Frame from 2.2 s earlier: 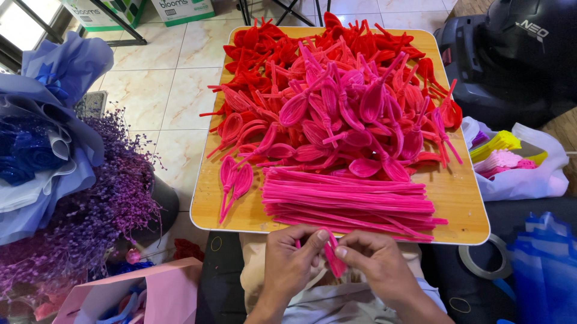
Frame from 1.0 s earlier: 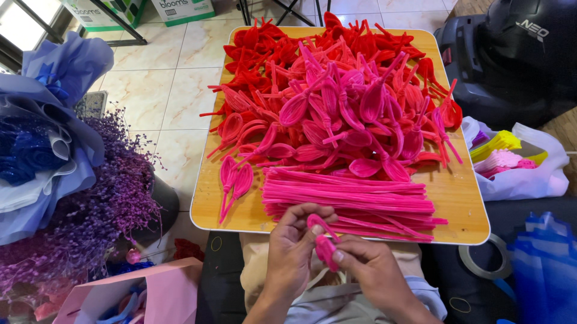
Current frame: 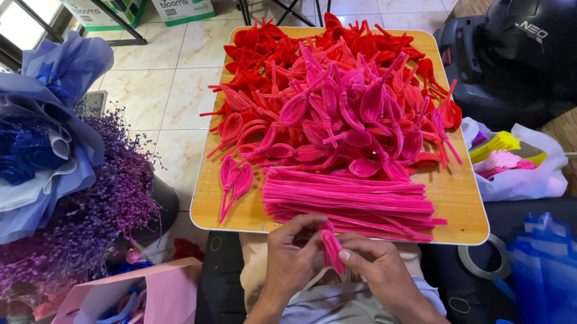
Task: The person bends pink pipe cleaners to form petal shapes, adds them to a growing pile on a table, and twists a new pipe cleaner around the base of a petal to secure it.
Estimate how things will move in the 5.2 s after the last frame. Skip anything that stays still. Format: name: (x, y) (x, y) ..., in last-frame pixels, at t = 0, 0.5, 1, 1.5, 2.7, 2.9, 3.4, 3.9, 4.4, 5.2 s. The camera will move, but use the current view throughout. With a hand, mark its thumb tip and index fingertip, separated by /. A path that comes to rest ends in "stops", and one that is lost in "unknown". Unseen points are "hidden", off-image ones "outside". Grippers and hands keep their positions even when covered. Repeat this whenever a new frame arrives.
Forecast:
pink pipe cleaner petal: (332, 249) (333, 241) (335, 245) (330, 251) (304, 230) (306, 232) (316, 240) (341, 267) (324, 282) (341, 266)
pink pipe cleaner: hidden hidden hidden hidden hidden hidden (342, 249) (325, 236) (343, 248) (363, 225)
left hand: (330, 232)/(328, 221) (337, 236)/(331, 216) (332, 234)/(328, 218) (326, 237)/(326, 226) (294, 222)/(290, 212) (294, 222)/(291, 212) (307, 229)/(297, 216) (329, 242)/(328, 235) (336, 253)/(348, 245) (343, 255)/(354, 270)
right hand: (338, 255)/(330, 250) (338, 249)/(332, 249) (334, 254)/(338, 226) (338, 251)/(338, 238) (351, 199)/(352, 196) (358, 191)/(356, 198) (338, 262)/(340, 267) (333, 250)/(339, 247) (365, 238)/(353, 240) (372, 231)/(359, 233)

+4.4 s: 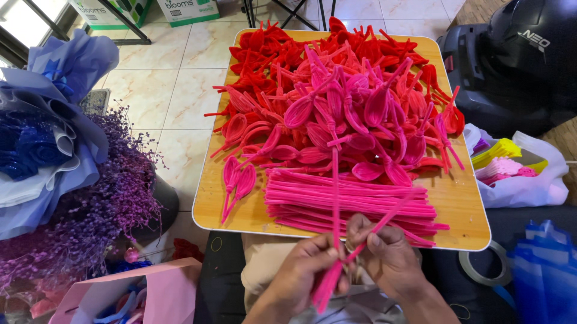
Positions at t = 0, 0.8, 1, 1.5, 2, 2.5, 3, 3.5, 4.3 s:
pink pipe cleaner petal: (327, 283) (346, 267) (349, 263) (337, 284) (339, 282) (332, 287) (325, 292) (336, 281) (329, 262)
pink pipe cleaner: (347, 249) (368, 227) (374, 225) (370, 259) (381, 247) (348, 221) (343, 248) (331, 246) (295, 223)
left hand: (340, 254)/(352, 246) (347, 256)/(358, 272) (351, 259)/(356, 277) (344, 278)/(341, 295) (345, 277)/(342, 290) (341, 250)/(338, 253) (343, 274)/(339, 282) (345, 255)/(342, 265) (327, 245)/(318, 257)
right hand: (369, 240)/(357, 241) (377, 233)/(364, 234) (382, 228)/(374, 226) (360, 278)/(344, 269) (357, 277)/(349, 272) (342, 243)/(355, 251) (342, 271)/(345, 267) (340, 251)/(335, 248) (355, 261)/(348, 244)

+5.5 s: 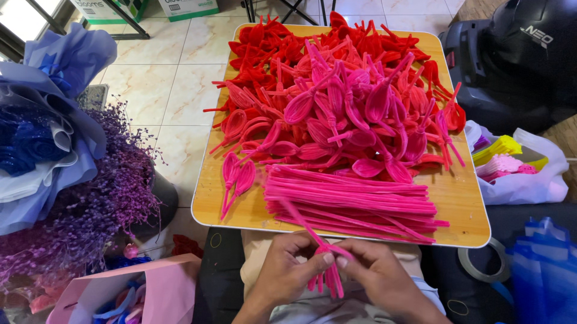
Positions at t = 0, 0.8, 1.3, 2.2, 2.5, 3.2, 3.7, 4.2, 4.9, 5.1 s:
pink pipe cleaner petal: (329, 272) (333, 266) (334, 264) (341, 256) (334, 258) (333, 261) (335, 254) (339, 247) stops
pink pipe cleaner: (311, 231) (303, 221) (306, 219) (302, 223) (303, 214) (304, 218) (294, 213) (285, 206) (337, 276) hidden
left hand: (334, 255)/(333, 254) (330, 253)/(335, 248) (334, 249)/(338, 246) (335, 252)/(325, 260) (334, 245)/(333, 243) (334, 239)/(330, 244) (332, 237)/(325, 241) (316, 227)/(320, 216) (339, 249)/(336, 245) (337, 246)/(334, 240)
right hand: (334, 262)/(322, 253) (336, 255)/(343, 274) (332, 263)/(331, 276) (334, 270)/(342, 279) (335, 258)/(333, 272) (333, 259)/(330, 276) (326, 268)/(325, 289) (335, 260)/(349, 289) (335, 264)/(342, 277) (335, 263)/(338, 282)

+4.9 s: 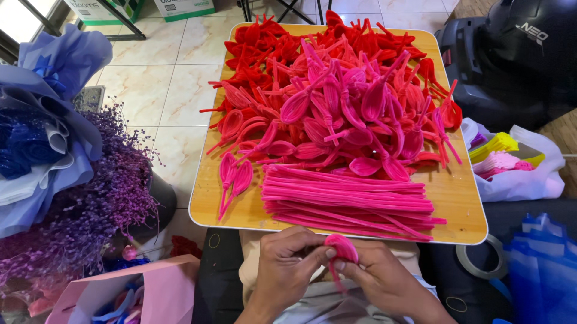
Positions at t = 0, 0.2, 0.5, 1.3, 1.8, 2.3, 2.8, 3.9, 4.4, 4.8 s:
pink pipe cleaner petal: (342, 249) (341, 245) (328, 252) (317, 264) (327, 260) (329, 263) (325, 255) (329, 259) (326, 247) (338, 255)
left hand: (337, 248)/(334, 243) (335, 245)/(332, 239) (335, 244)/(339, 254) (326, 259)/(328, 253) (328, 259)/(314, 276) (330, 258)/(324, 276) (329, 254)/(319, 271) (331, 260)/(328, 268) (323, 248)/(326, 248) (323, 260)/(328, 262)
right hand: (333, 263)/(340, 275) (333, 262)/(337, 280) (330, 265)/(336, 284) (333, 272)/(354, 281) (342, 260)/(331, 243) (334, 270)/(323, 254) (335, 264)/(327, 249) (351, 259)/(355, 258) (340, 264)/(337, 258) (343, 270)/(343, 265)

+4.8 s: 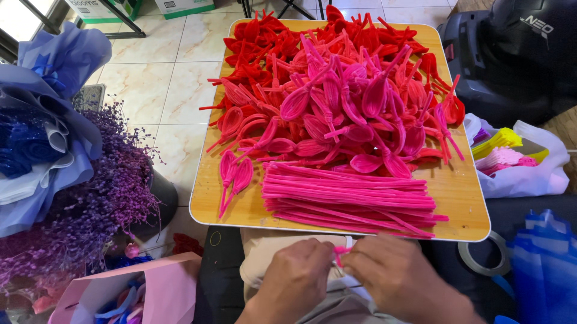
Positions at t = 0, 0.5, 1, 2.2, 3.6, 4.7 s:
pink pipe cleaner petal: (338, 253) (330, 253) (348, 277) (334, 261) (328, 250) (336, 246)
left hand: (324, 258)/(329, 260) (329, 256)/(331, 250) (340, 281)/(331, 288) (339, 261)/(342, 262) (330, 245)/(331, 237) (328, 247)/(340, 235)
right hand: (343, 268)/(343, 263) (336, 263)/(337, 264) (348, 268)/(349, 268) (339, 252)/(349, 262) (330, 259)/(326, 276) (339, 244)/(344, 255)

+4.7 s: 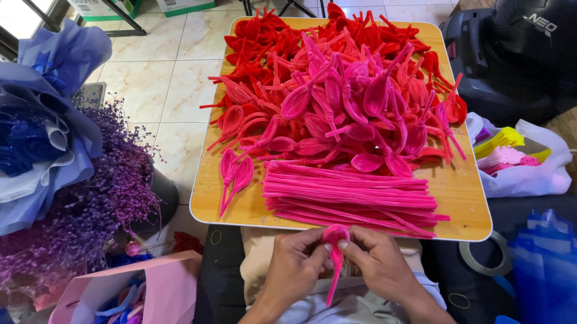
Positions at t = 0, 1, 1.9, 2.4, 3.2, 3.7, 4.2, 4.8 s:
pink pipe cleaner petal: (336, 245) (273, 196) (245, 162) stops
pink pipe cleaner: hidden hidden (349, 237) (348, 251) (342, 274) (328, 259) (314, 242) (342, 266)
left hand: (329, 246)/(341, 234) (270, 208)/(265, 191) (315, 232)/(321, 218) (263, 218)/(270, 211) (340, 250)/(342, 269) (316, 236)/(324, 235) (306, 230)/(315, 229) (348, 280)/(336, 292)
right hand: (339, 243)/(345, 254) (355, 232)/(356, 229) (352, 241)/(355, 240) (407, 285)/(391, 272) (342, 265)/(338, 254) (350, 257)/(323, 284) (343, 268)/(334, 277) (340, 251)/(333, 243)

